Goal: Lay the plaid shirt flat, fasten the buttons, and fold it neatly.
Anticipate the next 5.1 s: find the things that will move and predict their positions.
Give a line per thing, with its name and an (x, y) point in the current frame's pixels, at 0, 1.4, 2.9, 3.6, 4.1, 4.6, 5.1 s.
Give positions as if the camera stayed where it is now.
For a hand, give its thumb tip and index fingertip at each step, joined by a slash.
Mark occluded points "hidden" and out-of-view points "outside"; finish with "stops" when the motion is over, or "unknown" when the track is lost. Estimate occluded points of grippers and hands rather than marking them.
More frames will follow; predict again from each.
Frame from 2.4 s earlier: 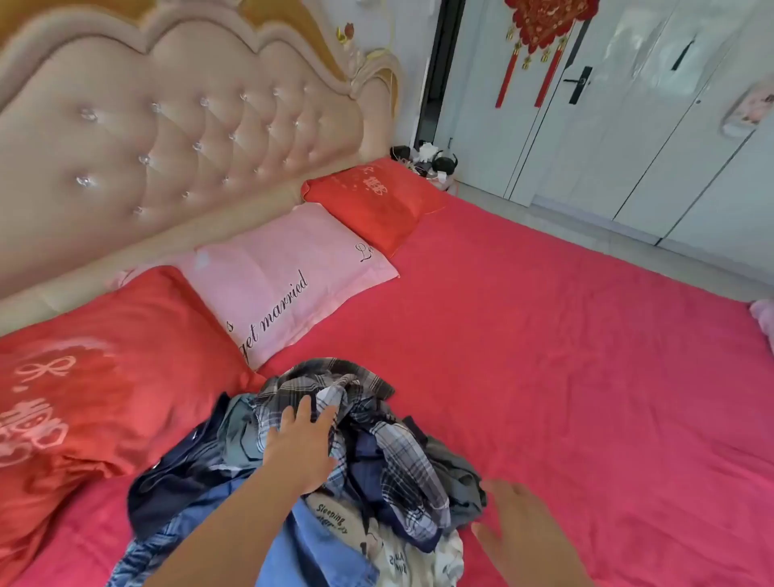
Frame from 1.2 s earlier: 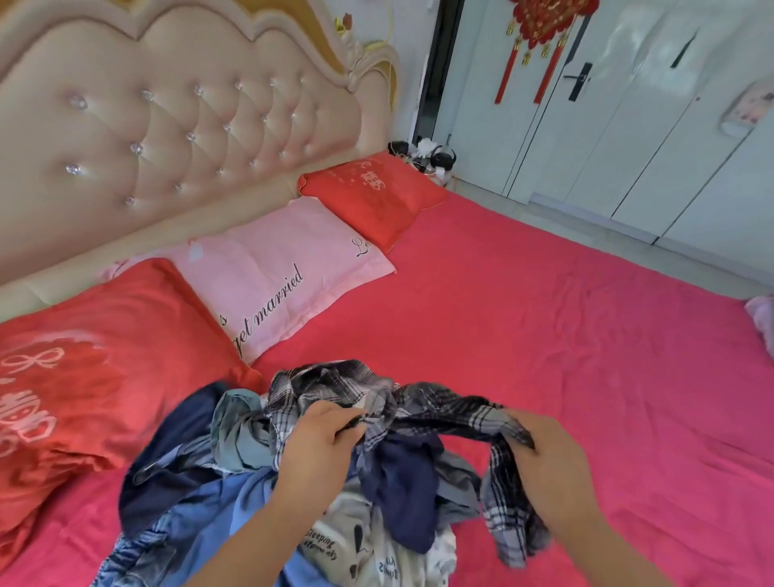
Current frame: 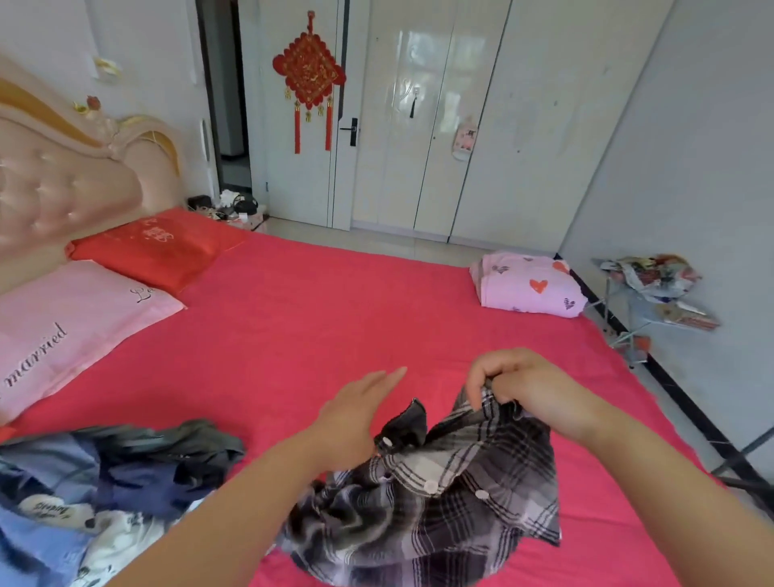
black and gray plaid shirt: (429, 502) (517, 455) (500, 424) (517, 423) (691, 482) (437, 545) (402, 571)
left hand: (365, 433)/(407, 365) (498, 407)/(513, 374) (397, 263)/(383, 281) (480, 143)/(502, 156) unknown
right hand: (502, 402)/(476, 411) (602, 280)/(609, 292) (711, 231)/(680, 199) outside/(764, 265) outside (536, 403)/(525, 409) (447, 441)/(454, 424)

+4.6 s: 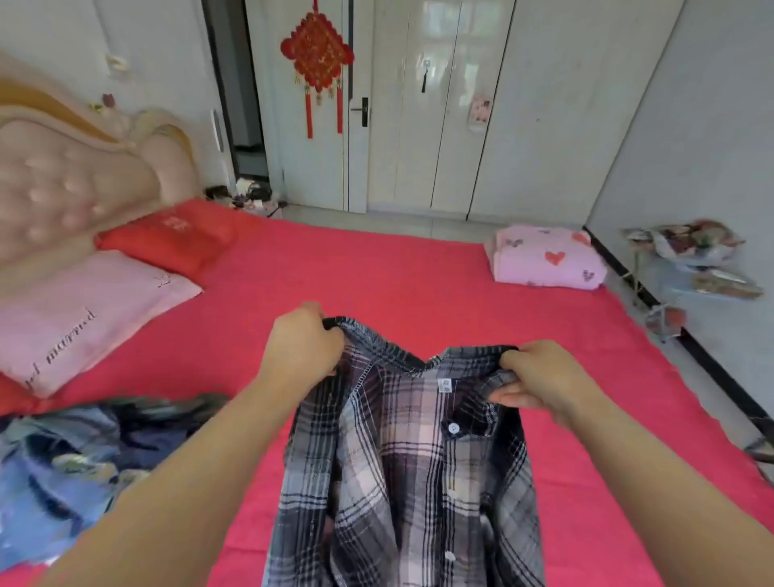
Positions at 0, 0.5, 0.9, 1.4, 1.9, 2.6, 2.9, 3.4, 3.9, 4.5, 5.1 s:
black and gray plaid shirt: (411, 502) (395, 533) (399, 564) (399, 564) (400, 570) outside outside outside outside outside outside
left hand: (327, 327)/(322, 330) (368, 393)/(356, 372) (357, 521)/(347, 475) outside/(297, 558) outside outside outside outside outside outside outside
right hand: (503, 363)/(494, 370) (437, 410)/(445, 394) (422, 532)/(426, 503) outside outside/(414, 581) outside outside outside outside outside outside

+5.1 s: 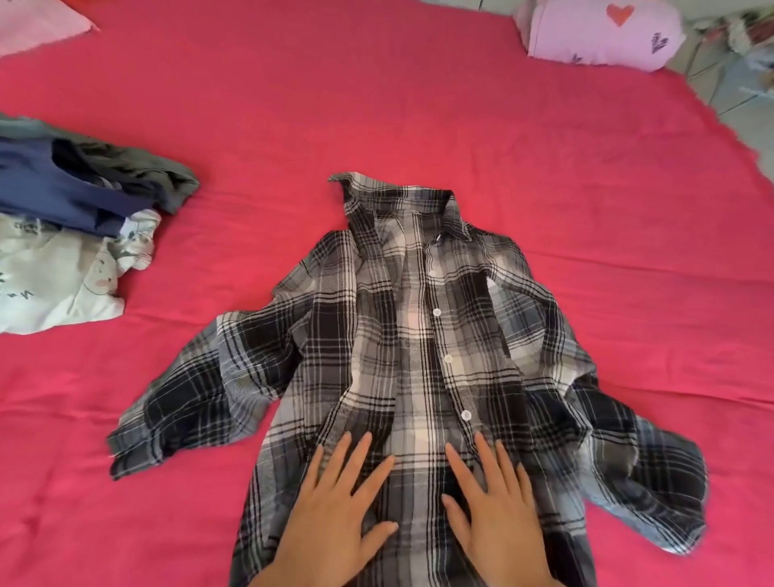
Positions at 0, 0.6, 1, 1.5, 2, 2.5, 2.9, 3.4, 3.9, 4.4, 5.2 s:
black and gray plaid shirt: (417, 405) (417, 405) (417, 405) (417, 405) (402, 421) (405, 421) (413, 414) (440, 424) (440, 424) (442, 421) (437, 427)
left hand: (393, 519)/(385, 459) (383, 502)/(389, 454) (380, 500)/(378, 465) outside/(383, 488) outside/(442, 577) (430, 542)/(447, 550) (438, 533)/(445, 494) outside/(466, 563) outside (445, 586)/(470, 571) (305, 586)/(311, 548)
right hand: (452, 479)/(452, 444) (443, 485)/(444, 454) (446, 485)/(450, 457) (481, 573)/(478, 517) outside (461, 574)/(512, 507) (572, 496)/(563, 451) outside outside/(503, 556) outside/(516, 555) outside/(521, 562)

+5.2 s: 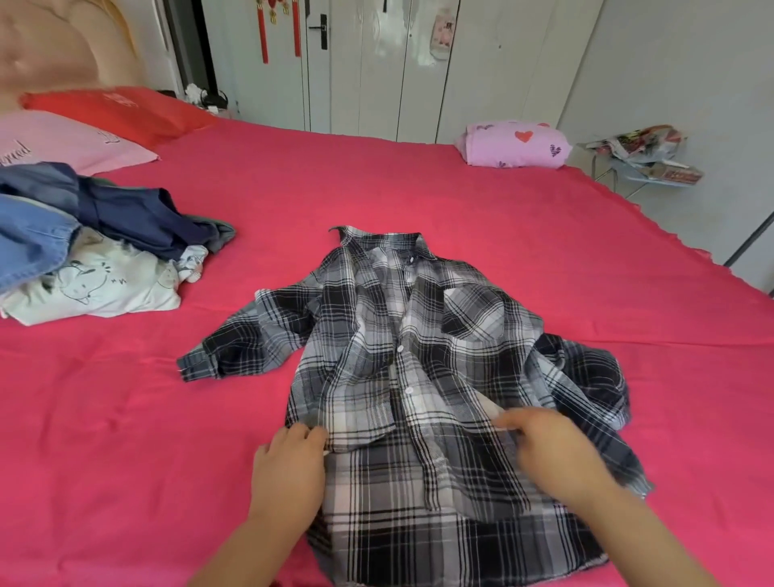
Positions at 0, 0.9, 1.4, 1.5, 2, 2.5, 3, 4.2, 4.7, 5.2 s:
black and gray plaid shirt: (423, 381) (424, 372) (426, 381) (425, 380) (425, 385) (417, 386) (398, 373) (332, 330) (369, 332) (405, 363)
left hand: (326, 448)/(328, 427) (317, 402)/(327, 408) (293, 475)/(314, 445) (277, 457)/(290, 444) (315, 529)/(355, 469) (265, 547)/(276, 523) (239, 353)/(226, 329) outside (137, 347)/(133, 314) (197, 345)/(184, 320)
right hand: (524, 436)/(486, 413) (375, 389)/(379, 380) (455, 405)/(462, 411) (475, 420)/(479, 431) (449, 441)/(451, 454) (458, 495)/(479, 518) (407, 379)/(401, 349) (219, 356)/(201, 334) (203, 373)/(175, 368) (246, 345)/(252, 322)

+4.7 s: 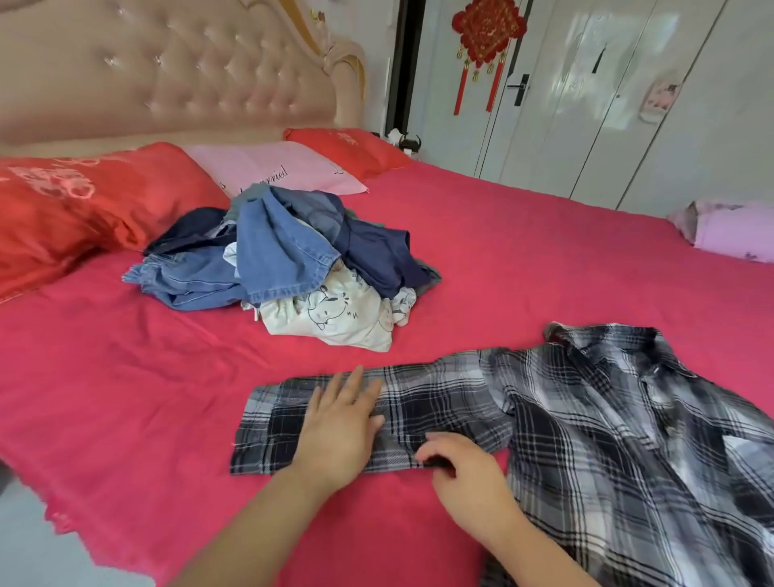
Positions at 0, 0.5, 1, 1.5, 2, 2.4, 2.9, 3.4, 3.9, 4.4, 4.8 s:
black and gray plaid shirt: (641, 478) (676, 537) (676, 537) (684, 550) (674, 531) (683, 509) (698, 512) (653, 538) (653, 538) (653, 538) outside
left hand: (378, 404)/(377, 364) (425, 417)/(411, 379) (773, 580)/(736, 500) outside outside outside outside outside (700, 527)/(655, 457) (604, 541)/(578, 502) (560, 584)/(570, 546)
right hand: (436, 461)/(407, 442) (486, 442)/(486, 409) outside outside outside outside outside outside (772, 564)/(747, 547) outside outside

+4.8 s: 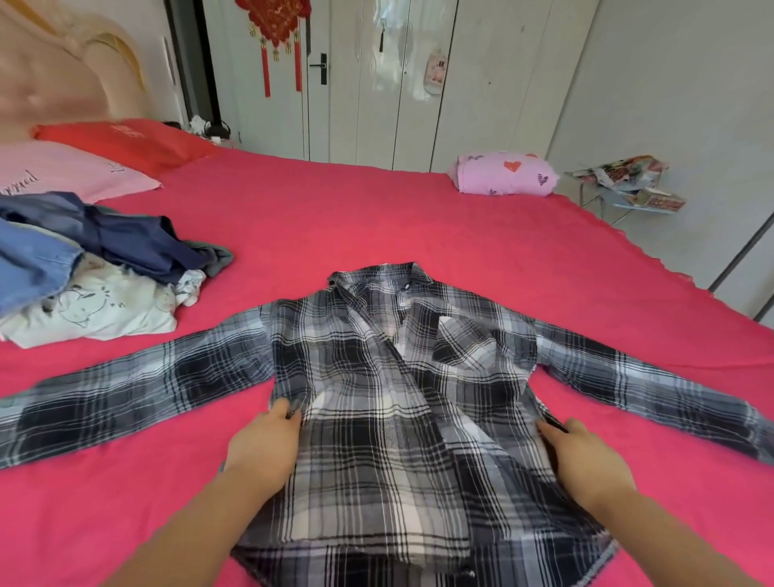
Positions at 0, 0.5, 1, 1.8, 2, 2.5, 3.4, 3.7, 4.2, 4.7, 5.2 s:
black and gray plaid shirt: (411, 418) (410, 477) (402, 439) (396, 364) (402, 360) (398, 368) (397, 364) stops
left hand: (279, 434)/(297, 411) (245, 547)/(254, 517) (390, 446)/(372, 404) (374, 285)/(384, 301) (411, 305)/(407, 301) (394, 331)/(401, 323) (377, 300)/(374, 301) (391, 307)/(388, 303) (395, 308)/(400, 301) (398, 309)/(399, 306) (397, 310)/(403, 307)
right hand: (575, 455)/(533, 409) (601, 572)/(564, 558) (432, 438)/(433, 408) (410, 311)/(411, 314) (404, 318)/(403, 317) (406, 323)/(398, 317) (404, 318)/(404, 317) (400, 316)/(396, 313) (401, 314)/(398, 310) (401, 314)/(400, 307) (401, 312)/(403, 303)

